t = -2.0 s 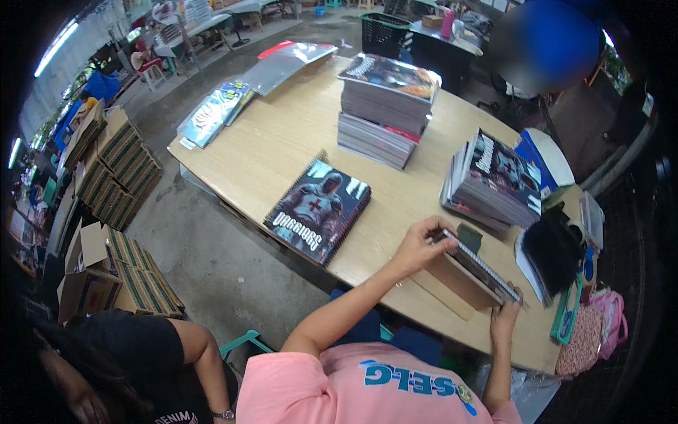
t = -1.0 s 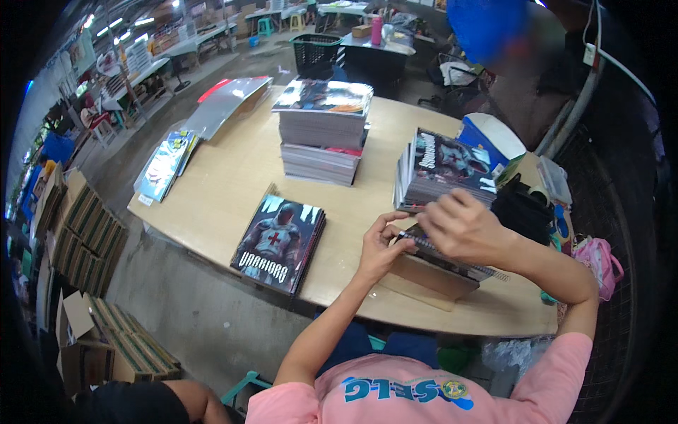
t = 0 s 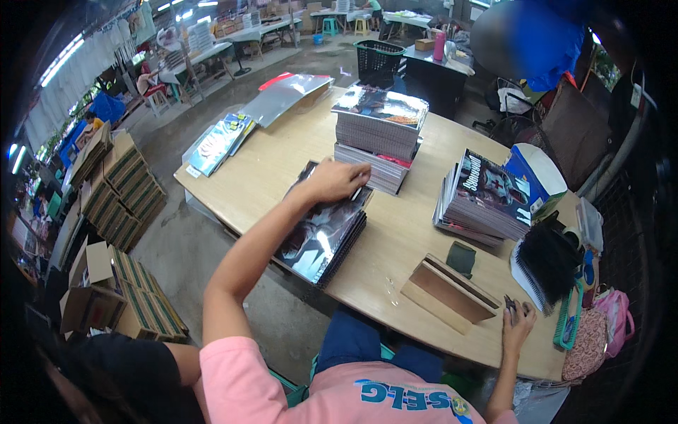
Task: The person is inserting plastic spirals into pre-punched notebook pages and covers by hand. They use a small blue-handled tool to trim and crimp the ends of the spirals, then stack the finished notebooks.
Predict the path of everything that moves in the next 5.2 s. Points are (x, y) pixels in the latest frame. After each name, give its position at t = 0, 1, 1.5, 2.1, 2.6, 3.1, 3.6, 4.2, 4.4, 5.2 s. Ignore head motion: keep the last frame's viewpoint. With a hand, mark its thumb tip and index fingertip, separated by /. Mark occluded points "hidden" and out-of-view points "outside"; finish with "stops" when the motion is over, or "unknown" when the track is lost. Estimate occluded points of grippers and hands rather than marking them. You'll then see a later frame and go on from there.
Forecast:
Warriors notebook: (495, 188) (495, 188) (506, 197) (410, 217) (412, 221) (404, 220) (464, 275) (444, 271) stops
left hand: (368, 179)/(362, 177) (460, 160)/(443, 158) (460, 179)/(449, 169) (382, 208)/(376, 189) (389, 235)/(359, 198) (387, 234)/(360, 198) (430, 266)/(427, 238) (479, 293)/(490, 282) (479, 293)/(486, 286) (482, 296)/(489, 291)
right hand: (508, 312)/(518, 301) (473, 306)/(490, 285) (535, 244)/(559, 221) (440, 237)/(443, 224) (439, 240)/(444, 228) (433, 239)/(437, 223) (504, 309)/(492, 278) (521, 283)/(530, 277) (526, 284)/(533, 279) (507, 302)/(504, 291)

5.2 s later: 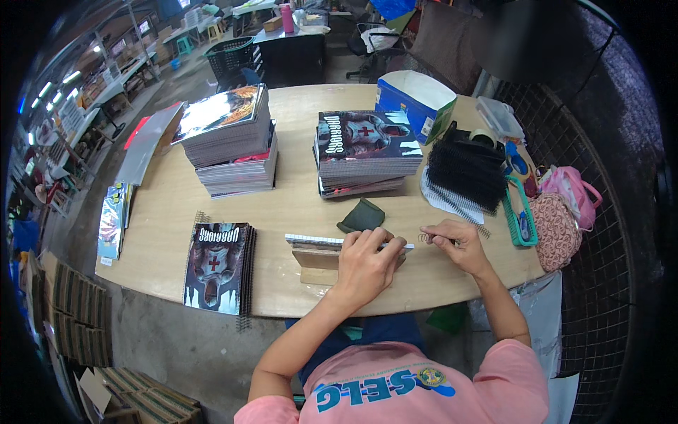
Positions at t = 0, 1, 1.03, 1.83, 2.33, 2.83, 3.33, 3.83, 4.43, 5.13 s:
Warriors notebook: (345, 245) (346, 239) (348, 237) (350, 235) (352, 244) (367, 247) (379, 244) (373, 244) (375, 237) (377, 242)
blue-handled pliers: (450, 247) (450, 247) (450, 247) (450, 247) (450, 247) (450, 247) (450, 247) (450, 247) (441, 230) (424, 200)
dark green rubber pad: (362, 216) (362, 216) (362, 216) (385, 216) (404, 216) (417, 226) (377, 221) (366, 212) (343, 215) (333, 228)
black plastic spiral: (445, 237) (429, 238) (426, 238) (427, 244) (427, 249) (392, 245) (394, 240) (390, 237) (383, 234) (382, 236)
left hand: (398, 252)/(402, 245) (406, 248)/(408, 234) (407, 249)/(409, 234) (411, 248)/(408, 228) (384, 250)/(375, 238) (359, 244)/(326, 234) (364, 245)/(332, 231) (332, 237)/(318, 225) (324, 235)/(314, 224) (332, 232)/(328, 224)
right hand: (434, 242)/(424, 233) (427, 241)/(424, 234) (426, 241)/(424, 235) (402, 217)/(392, 206) (426, 229)/(407, 226) (415, 230)/(397, 224) (397, 230)/(386, 224) (373, 218)/(367, 210) (355, 221)/(349, 211) (424, 211)/(425, 178)

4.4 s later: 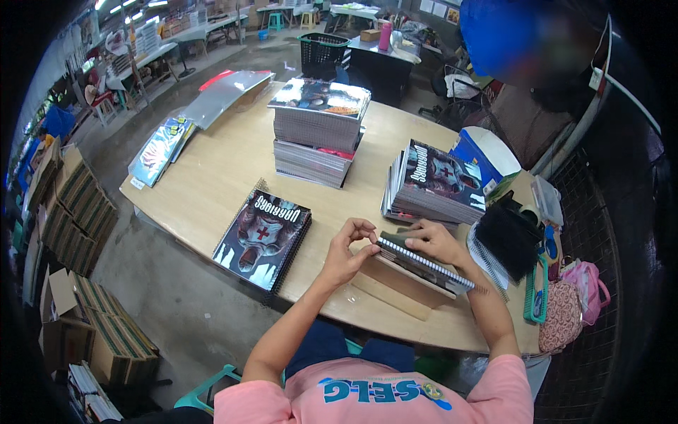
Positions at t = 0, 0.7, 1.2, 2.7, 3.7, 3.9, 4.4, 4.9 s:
Warriors notebook: (424, 266) (423, 271) (424, 270) (268, 235) (255, 236) stops
Warriors notebook: (445, 175) (445, 175) (445, 175) (445, 175) (384, 210) (351, 219) (362, 232) (413, 253)
blue-handled pliers: (478, 282) (481, 248) (413, 228) (469, 291) (473, 295) stops
black plastic spiral: (432, 266) (430, 267) (431, 268) (241, 212) (234, 218) stops
left hand: (379, 249)/(374, 235) (388, 248)/(386, 240) (389, 249)/(384, 243) (242, 216)/(235, 202) (331, 204)/(328, 185) (311, 215)/(307, 200) (337, 246)/(303, 215) (379, 257)/(363, 228)
right hand: (408, 247)/(403, 236) (475, 258)/(486, 231) (415, 246)/(405, 228) (459, 298)/(476, 279) (426, 220)/(428, 208) (393, 229)/(395, 214) (406, 246)/(411, 233) (468, 269)/(466, 259)

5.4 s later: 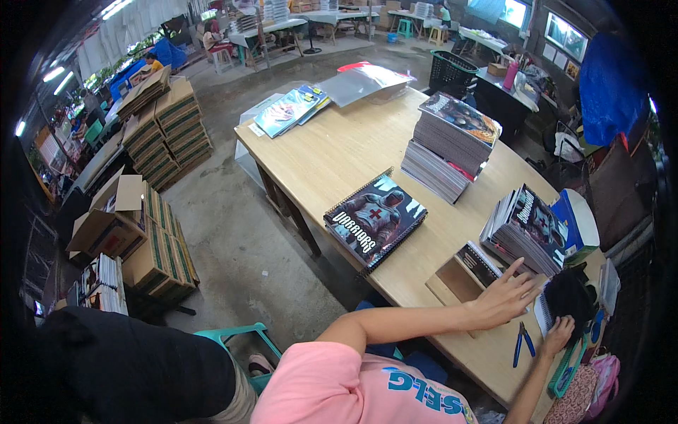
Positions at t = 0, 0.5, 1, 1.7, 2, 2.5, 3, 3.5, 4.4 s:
Warriors notebook: (494, 273) (479, 279) (482, 282) (481, 281) (482, 284) (483, 288) (487, 284) (487, 283) (501, 295)
dark green rubber pad: (499, 272) (499, 272) (499, 272) (499, 272) (499, 272) (521, 288) (543, 310) (523, 293) (515, 278)
black plastic spiral: hidden (555, 311) (534, 329) (525, 324) (526, 328) (525, 328) (521, 315) (510, 300) (512, 299)
left hand: (520, 311)/(533, 290) (508, 318)/(524, 311) (513, 314)/(520, 311) (513, 313)/(521, 309) (514, 326)/(522, 317) (505, 309)/(508, 297) (505, 301)/(506, 291) (503, 301)/(505, 284) (493, 279)/(493, 261)
right hand: (558, 321)/(564, 318) (553, 321)/(558, 303) (525, 322)/(527, 312) (517, 324)/(523, 314) (526, 302)/(529, 285) (511, 295)/(505, 285) (545, 299)/(531, 303) (525, 292)/(518, 292) (510, 280)/(512, 280)

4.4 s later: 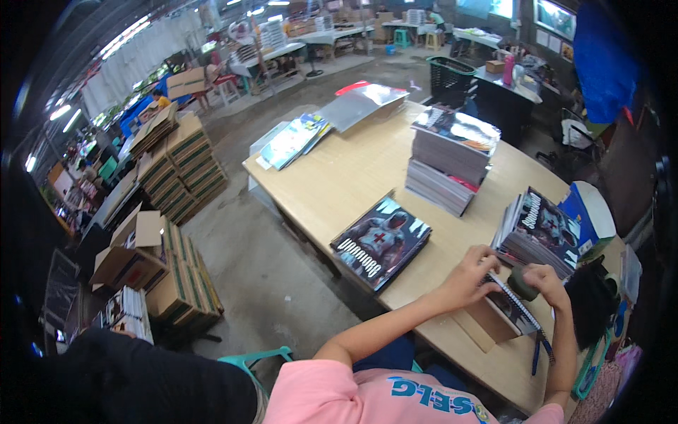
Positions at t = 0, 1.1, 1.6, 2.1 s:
blue-handled pliers: (539, 349) (539, 349) (552, 344) (579, 312)
dark green rubber pad: (522, 282) (502, 264) (505, 280) (505, 280)
black plastic spiral: (519, 306) (507, 296) (504, 292) (509, 295)
left hand: (498, 288)/(495, 270) (472, 269)/(472, 243) (474, 268)/(470, 262) (476, 269)/(475, 262)
right hand: (518, 285)/(521, 284) (494, 260)/(496, 272) (533, 317)/(540, 311) (569, 314)/(580, 303)

